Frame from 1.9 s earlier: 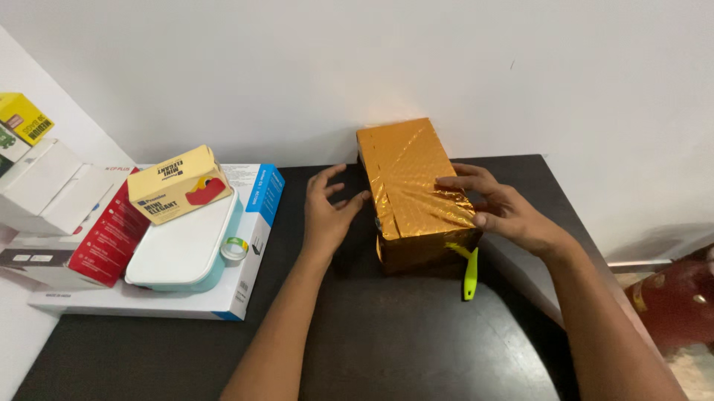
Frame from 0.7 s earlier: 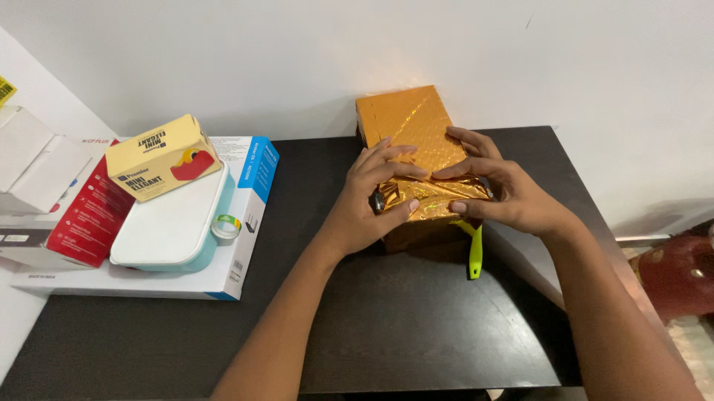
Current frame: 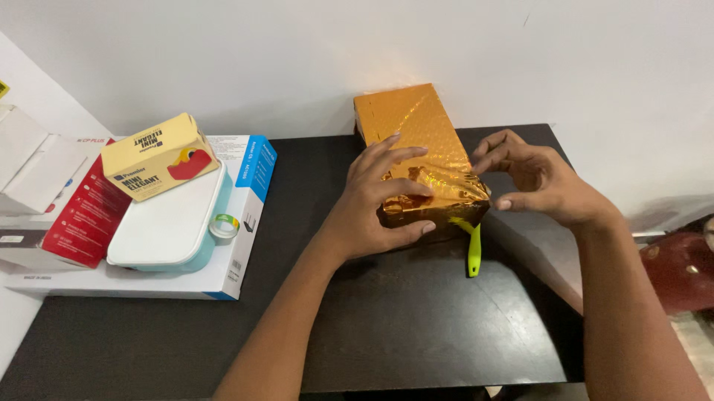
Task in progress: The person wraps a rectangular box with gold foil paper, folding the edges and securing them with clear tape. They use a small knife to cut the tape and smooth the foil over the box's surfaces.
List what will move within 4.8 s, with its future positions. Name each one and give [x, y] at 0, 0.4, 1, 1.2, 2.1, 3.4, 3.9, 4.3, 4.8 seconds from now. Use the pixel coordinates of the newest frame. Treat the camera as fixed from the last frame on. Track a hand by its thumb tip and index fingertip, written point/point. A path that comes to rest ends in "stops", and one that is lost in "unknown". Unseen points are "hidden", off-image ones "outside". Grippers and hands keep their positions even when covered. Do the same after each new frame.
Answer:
left hand: [431, 230]/[428, 201] [432, 226]/[424, 207] [430, 217]/[422, 210] [428, 215]/[422, 209] [421, 213]/[417, 209] [417, 212]/[400, 208] [409, 205]/[407, 178] [364, 214]/[370, 191] [384, 213]/[382, 203]
right hand: [494, 210]/[479, 176] [490, 213]/[484, 194] [486, 206]/[485, 198] [483, 205]/[485, 200] [475, 202]/[488, 200] [476, 202]/[492, 199] [476, 203]/[480, 180] [475, 205]/[456, 162] [474, 204]/[456, 164]

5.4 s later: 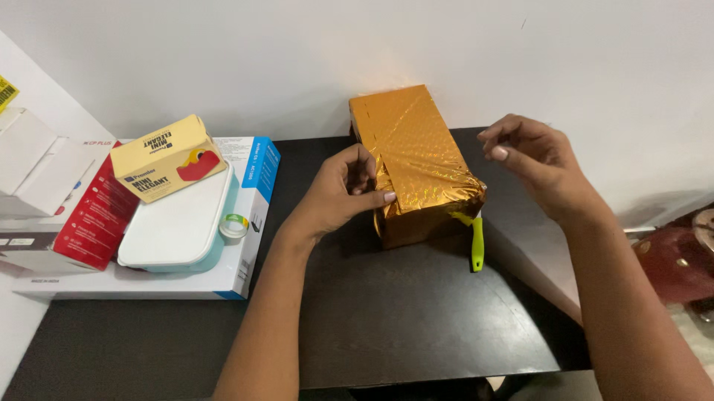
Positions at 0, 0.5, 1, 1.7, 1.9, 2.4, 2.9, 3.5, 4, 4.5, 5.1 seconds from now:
left hand: [395, 198]/[370, 180] [407, 198]/[397, 186] [426, 218]/[414, 212] [428, 213]/[413, 210] [429, 212]/[412, 211] [423, 207]/[410, 207] [422, 206]/[410, 205] [421, 206]/[406, 205] [419, 208]/[403, 201] [435, 222]/[430, 168] [437, 219]/[422, 207]
right hand: [489, 159]/[484, 143] [467, 237]/[461, 194] [456, 218]/[449, 203] [453, 213]/[453, 201] [454, 207]/[454, 198] [452, 206]/[453, 197] [451, 207]/[452, 199] [453, 204]/[454, 196] [451, 205]/[452, 196] [475, 180]/[439, 140] [475, 218]/[452, 172]

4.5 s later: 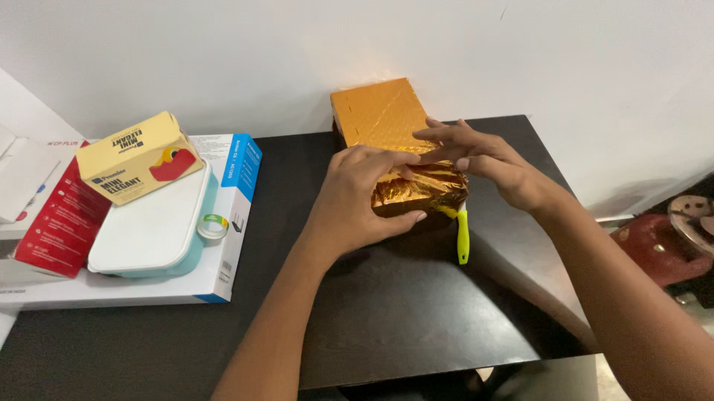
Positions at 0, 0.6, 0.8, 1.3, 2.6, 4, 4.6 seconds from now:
left hand: [421, 217]/[415, 162] [423, 213]/[407, 202] [418, 205]/[403, 203] [413, 197]/[402, 195] [405, 190]/[411, 175] [397, 194]/[406, 184] [399, 195]/[398, 181]
right hand: [461, 172]/[423, 133] [462, 211]/[437, 165] [448, 216]/[435, 163] [435, 197]/[428, 161] [441, 183]/[435, 159] [204, 230]/[174, 212] [210, 203]/[167, 214]

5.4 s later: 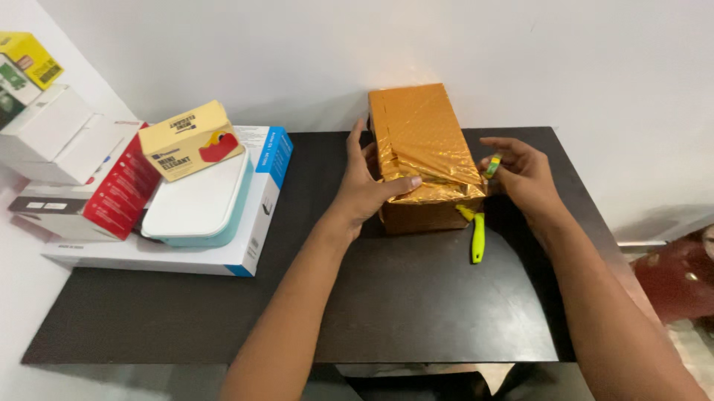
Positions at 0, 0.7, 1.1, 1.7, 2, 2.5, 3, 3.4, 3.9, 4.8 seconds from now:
box wrapped in gold foil: [425, 158] [426, 167] [426, 167] [426, 167] [426, 167] [426, 167] [438, 162] [478, 165] [468, 165] [467, 161]
small roll of clear tape: [491, 166] [515, 148] [518, 144] [538, 141] [533, 143] [522, 147] [528, 143] [592, 130] [543, 146] [540, 148]
small knife with lime green handle: [479, 225] [477, 213] [470, 214] [411, 124] [309, 184] [322, 190] stops
left hand: [418, 182]/[357, 120] [488, 228]/[477, 224] [477, 255]/[475, 250] [401, 156]/[398, 151] [317, 203]/[310, 204] [374, 206]/[324, 162] [476, 211]/[385, 171] [436, 207]/[389, 108] [378, 148]/[378, 145] [426, 176]/[414, 135]
right hand: [486, 162]/[481, 143] [514, 145]/[515, 130] [521, 140]/[520, 126] [537, 142]/[543, 128] [531, 142]/[535, 130] [523, 146]/[524, 133] [529, 145]/[531, 130] [597, 126]/[626, 126] [547, 137]/[568, 132] [542, 137]/[558, 134]

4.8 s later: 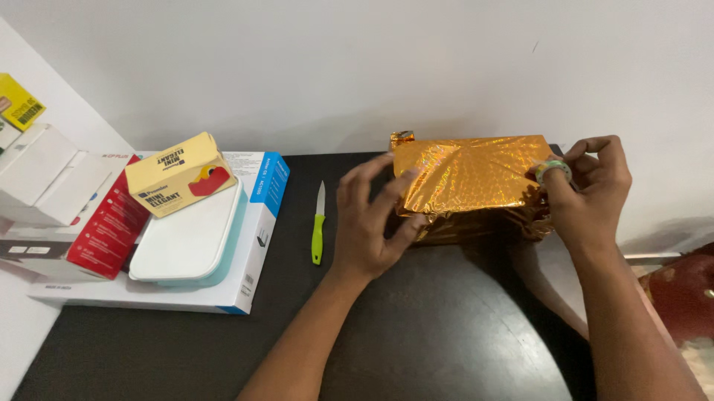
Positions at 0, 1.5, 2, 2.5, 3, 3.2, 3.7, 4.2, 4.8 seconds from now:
small roll of clear tape: [552, 172] [545, 169] [432, 130] [427, 136] [430, 130] [429, 131] [431, 133] stops
left hand: [426, 216]/[412, 171] [413, 151]/[407, 149] [411, 154]/[406, 149] [408, 156]/[406, 152] [399, 135]/[399, 127] [404, 140]/[400, 110] [424, 149]/[420, 126] [419, 141]/[415, 136] [413, 136]/[410, 133]
right hand: [555, 162]/[572, 159] [547, 160]/[566, 151] [430, 126]/[443, 115] [425, 136]/[441, 130] [429, 133]/[441, 124] [428, 131]/[443, 122] [430, 130]/[443, 120] [429, 132]/[443, 122] [430, 137]/[419, 132]

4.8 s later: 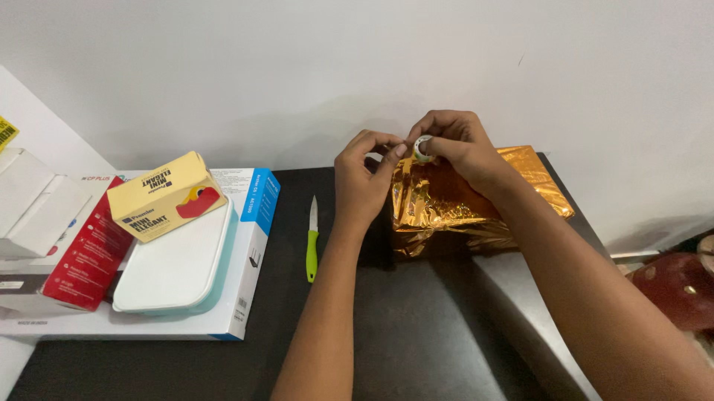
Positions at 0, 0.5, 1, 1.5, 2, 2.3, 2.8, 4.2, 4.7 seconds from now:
small roll of clear tape: [424, 148] [416, 142] [421, 139] [437, 135] [437, 143] [436, 139] [417, 145] [414, 159] [414, 161]
left hand: [406, 147]/[403, 144] [400, 146]/[398, 143] [396, 144]/[397, 141] [397, 150]/[382, 118] [398, 164]/[393, 129] [397, 166]/[393, 132] [400, 165]/[397, 138] [386, 165]/[388, 156] [389, 168]/[389, 163]
right hand: [422, 147]/[411, 142] [425, 138]/[409, 134] [402, 148]/[407, 141] [421, 136]/[420, 139] [422, 135]/[421, 139] [421, 136]/[424, 137] [411, 155]/[408, 149] [413, 161]/[408, 158] [411, 160]/[407, 160]

